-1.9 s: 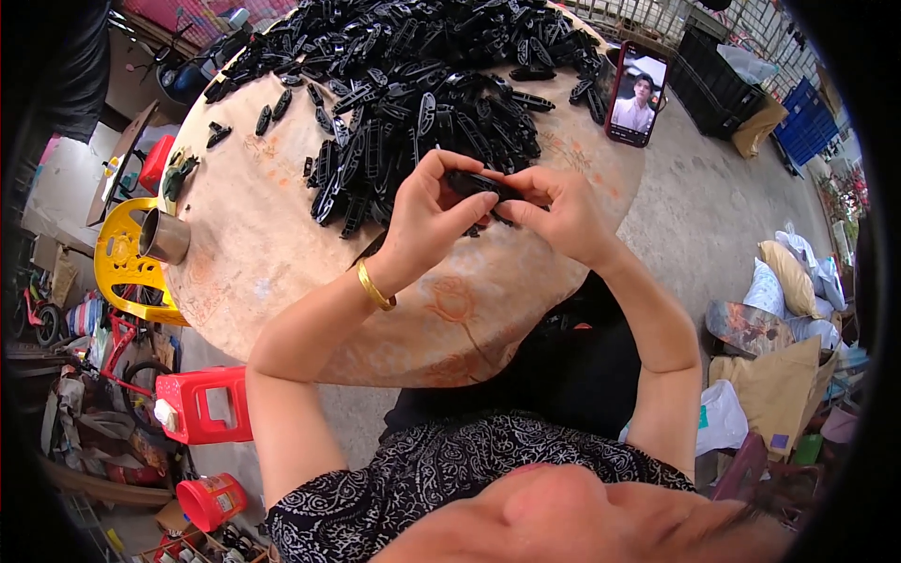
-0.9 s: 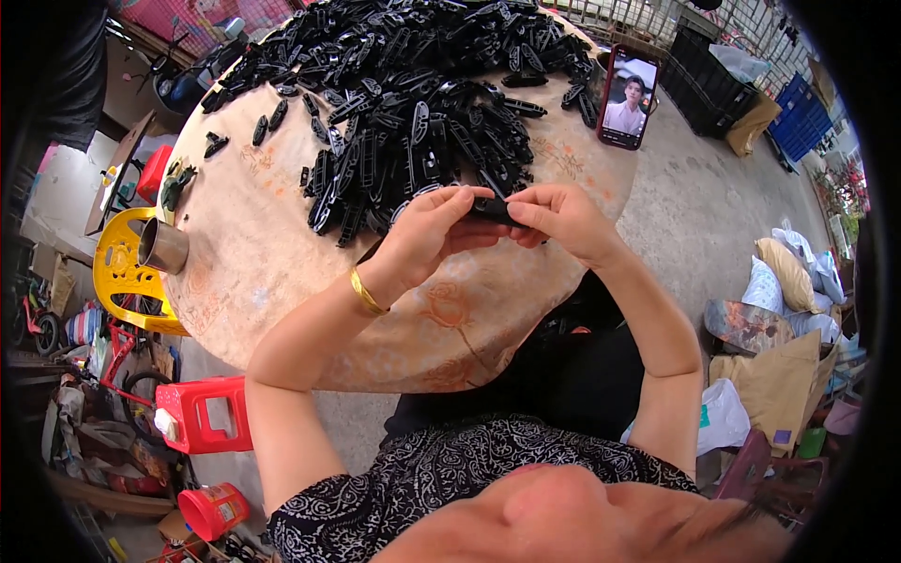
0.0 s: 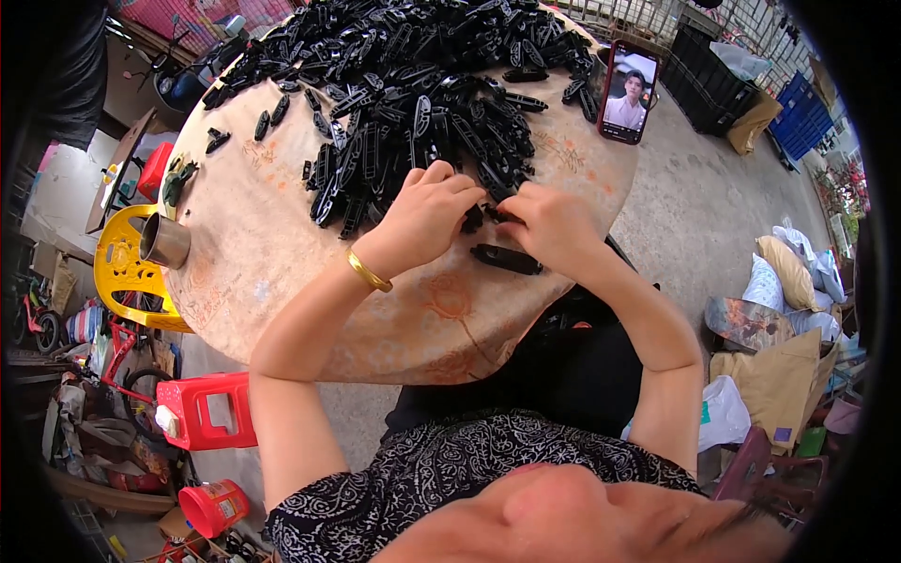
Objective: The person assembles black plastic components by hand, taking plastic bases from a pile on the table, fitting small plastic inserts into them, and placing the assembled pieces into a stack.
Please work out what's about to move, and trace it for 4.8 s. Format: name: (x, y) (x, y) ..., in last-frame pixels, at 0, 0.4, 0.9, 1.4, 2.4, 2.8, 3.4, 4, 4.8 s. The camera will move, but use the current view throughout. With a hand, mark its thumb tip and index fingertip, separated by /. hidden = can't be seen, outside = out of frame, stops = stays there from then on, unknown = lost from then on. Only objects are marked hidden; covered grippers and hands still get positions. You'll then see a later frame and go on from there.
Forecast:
black plastic base: (472, 215) (490, 186) (477, 202) (477, 203) (497, 267) stops
black plastic base: hidden hidden hidden hidden (438, 187) (453, 181) (472, 204) (478, 195) (473, 191)
small black plastic insert: (496, 214) (518, 179) (503, 198) hidden hidden hidden hidden hidden hidden
small black plastic insert: hidden hidden hidden hidden (466, 205) (497, 180) (488, 197) hidden hidden
left hand: (456, 221)/(479, 198) (468, 203)/(484, 178) (494, 220)/(481, 200) (494, 211)/(493, 192) (432, 204)/(433, 181) (443, 197)/(432, 173) (488, 222)/(482, 199) (476, 199)/(480, 180) (473, 191)/(468, 173)
right hand: (505, 227)/(511, 213) (521, 189)/(521, 176) (515, 206)/(516, 192) (509, 212)/(509, 197) (484, 199)/(483, 194) (504, 192)/(505, 179) (509, 201)/(507, 194) (509, 209)/(510, 202) (502, 201)/(508, 191)

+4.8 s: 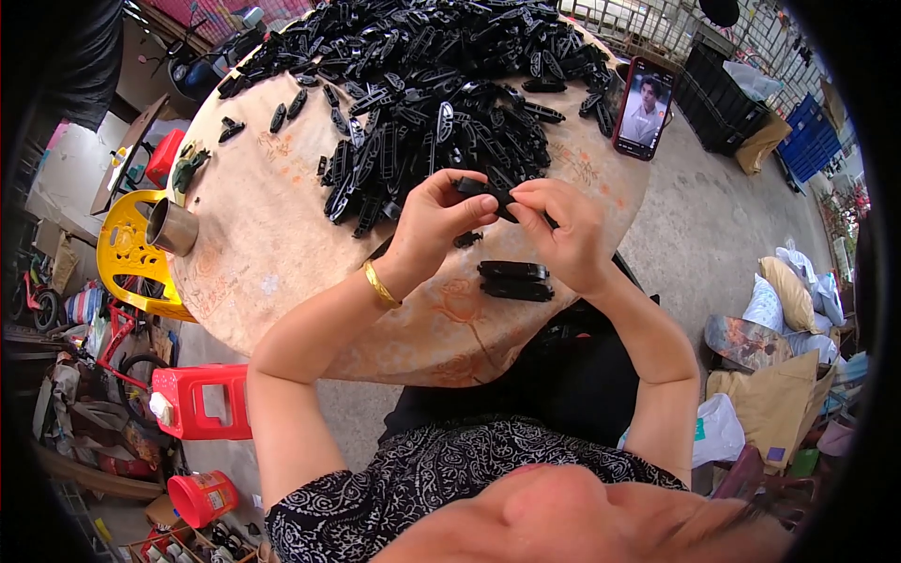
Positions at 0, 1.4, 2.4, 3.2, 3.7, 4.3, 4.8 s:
black plastic base: (490, 197) (453, 232) hidden hidden hidden hidden hidden
black plastic base: hidden hidden (407, 167) (458, 228) (473, 240) (498, 272) (498, 272)
black plastic base: hidden hidden hidden hidden hidden (413, 234) (460, 231)
left hand: (490, 197)/(484, 179) (442, 239)/(451, 207) (415, 180)/(413, 158) (477, 244)/(477, 219) (479, 260)/(481, 234) (407, 242)/(408, 211) (461, 241)/(459, 217)
right hand: (517, 209)/(524, 199) (478, 240)/(483, 234) (487, 256)/(492, 240) (498, 239)/(502, 232) (501, 252)/(498, 230) (554, 170)/(558, 166) (527, 202)/(535, 193)

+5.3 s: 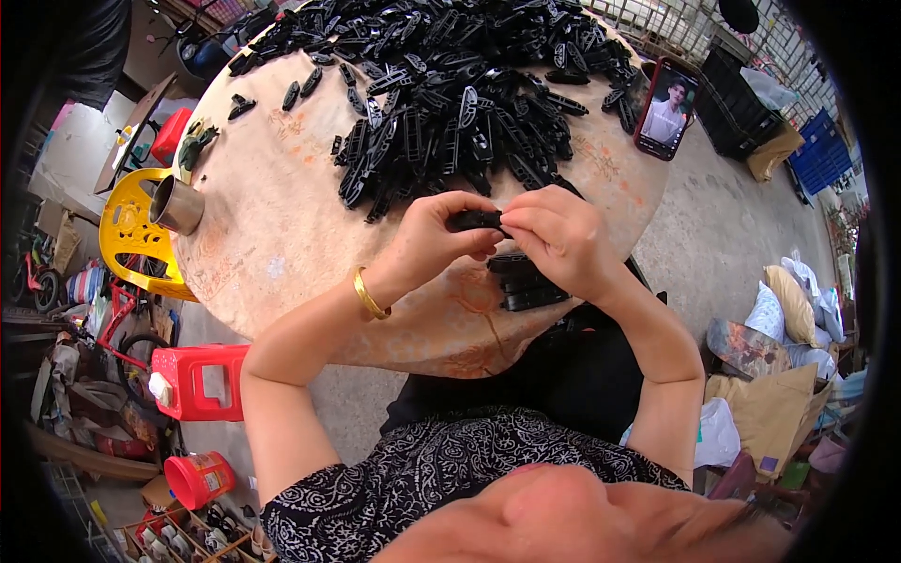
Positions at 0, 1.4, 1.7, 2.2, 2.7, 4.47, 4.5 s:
black plastic base: (479, 221) (506, 260) (506, 260) (506, 260) hidden hidden hidden
black plastic base: hidden (408, 230) (467, 209) (479, 212) (482, 218) (499, 265) (499, 265)
small black plastic insert: hidden (524, 174) (519, 187) (495, 209) hidden hidden hidden
left hand: (497, 236)/(495, 214) (409, 247)/(396, 224) (471, 208)/(470, 181) (483, 221)/(484, 199) (486, 229)/(478, 204) (481, 236)/(483, 208) (485, 237)/(485, 210)
right hand: (517, 230)/(515, 219) (536, 180)/(544, 173) (539, 198)/(541, 192) (509, 217)/(511, 210) (500, 234)/(498, 211) (508, 223)/(507, 213) (506, 225)/(503, 215)

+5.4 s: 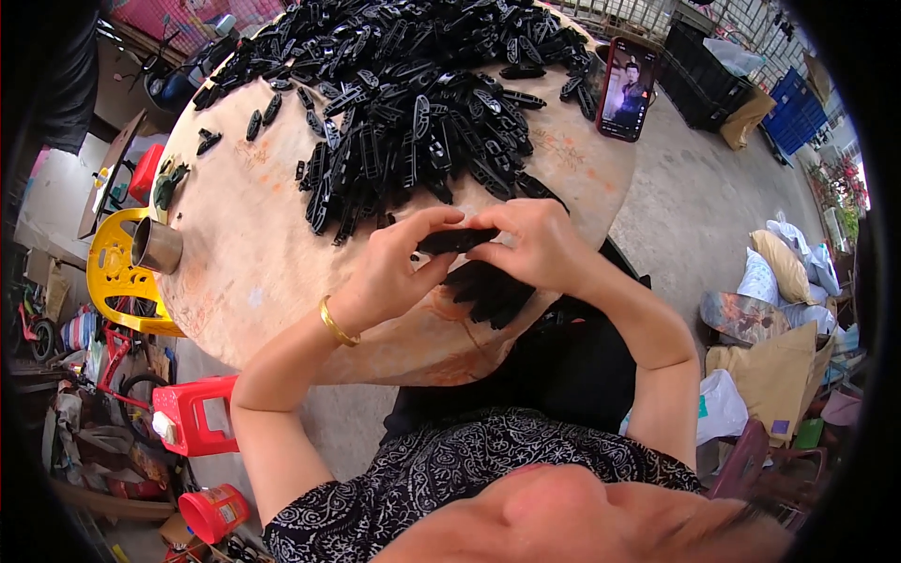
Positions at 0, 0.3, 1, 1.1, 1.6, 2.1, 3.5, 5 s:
black plastic base: (458, 241) (481, 253) (488, 263) (488, 263) (488, 263) (488, 263) hidden hidden
black plastic base: hidden hidden (467, 221) (465, 224) (461, 222) (449, 210) (468, 242) (493, 259)
left hand: (450, 255)/(455, 213) (472, 270)/(481, 242) (458, 222)/(462, 206) (456, 222)/(462, 208) (452, 221)/(454, 210) (448, 216)/(443, 200) (426, 206)/(410, 184) (425, 220)/(449, 228)
right hand: (478, 250)/(476, 222) (543, 192)/(552, 179) (519, 156)/(521, 146) (523, 160)/(523, 147) (504, 188)/(507, 180) (474, 193)/(474, 183) (487, 253)/(480, 230) (478, 220)/(468, 217)

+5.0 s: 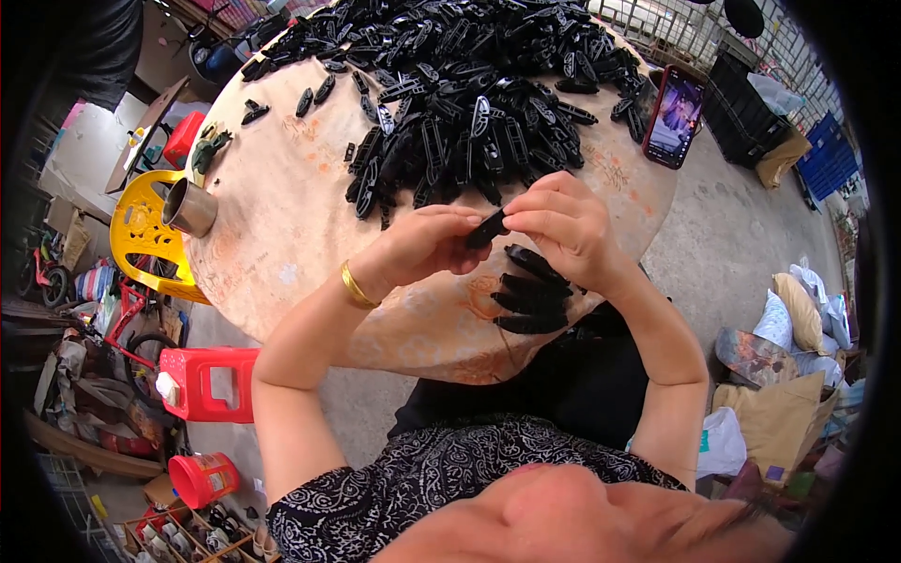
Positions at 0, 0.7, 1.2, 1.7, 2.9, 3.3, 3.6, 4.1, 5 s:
black plastic base: (486, 231) (500, 243) (542, 266) hidden hidden hidden hidden hidden hidden
black plastic base: hidden hidden hidden (423, 189) (479, 200) (487, 231) (483, 243) (511, 246) hidden
small black plastic insert: hidden hidden (462, 229) (465, 221) (504, 207) hidden hidden hidden hidden
left hand: (471, 217)/(493, 228) (491, 260)/(493, 240) (524, 295)/(527, 256) (435, 199)/(412, 185) (475, 205)/(497, 199) (476, 218)/(497, 243) (483, 219)/(498, 242) (497, 270)/(506, 238) (408, 169)/(389, 165)
right hand: (524, 224)/(516, 219) (521, 251)/(516, 226) (521, 216)/(519, 204) (480, 228)/(485, 217) (524, 207)/(524, 199) (530, 235)/(519, 231) (531, 243)/(516, 233) (524, 255)/(517, 223) (466, 249)/(470, 235)

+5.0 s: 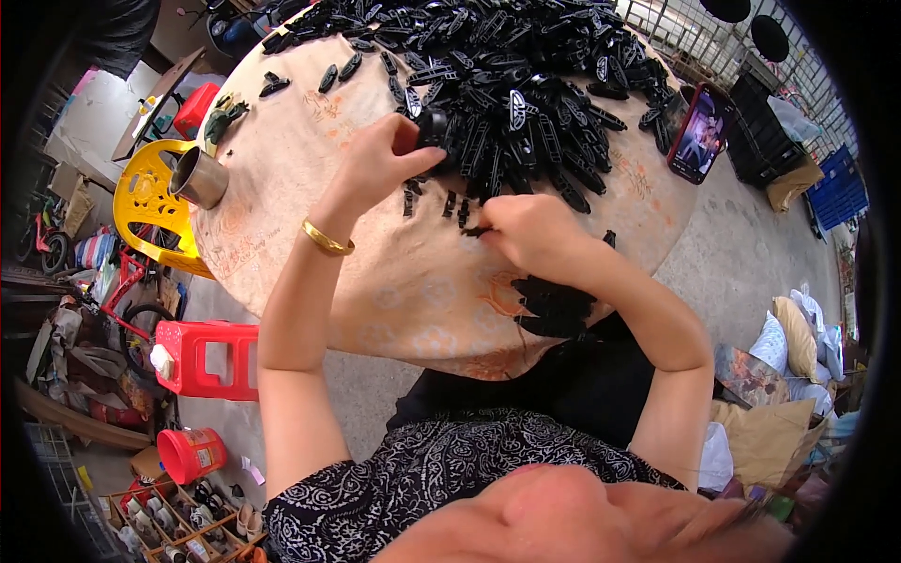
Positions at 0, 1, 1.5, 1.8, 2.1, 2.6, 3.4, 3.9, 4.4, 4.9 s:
black plastic base: (429, 129) (510, 216) (505, 245) (517, 232) (528, 234) (537, 234) (537, 234) hidden hidden hidden
black plastic base: hidden hidden hidden hidden hidden (419, 145) (498, 198) (496, 198) (514, 204) (543, 245)
small black plastic insert: (474, 231) (531, 213) (526, 228) hidden hidden hidden hidden hidden hidden hidden
small black plastic insert: hidden hidden hidden hidden hidden (538, 164) (523, 198) (518, 204) hidden hidden
left hand: (435, 155)/(414, 148) (501, 190)/(518, 216) (516, 214)/(523, 245) (522, 254)/(529, 238) (518, 255)/(529, 218) (431, 153)/(418, 129) (513, 215)/(506, 185) (508, 204)/(506, 189) (514, 216)/(508, 180) (404, 175)/(391, 146)
right hand: (487, 242)/(492, 228) (550, 214)/(547, 207) (549, 239)/(541, 234) (540, 243)/(535, 219) (544, 243)/(539, 212) (536, 178)/(539, 172) (535, 208)/(539, 196) (533, 220)/(531, 212) (535, 219)/(531, 192) (526, 236)/(524, 220)

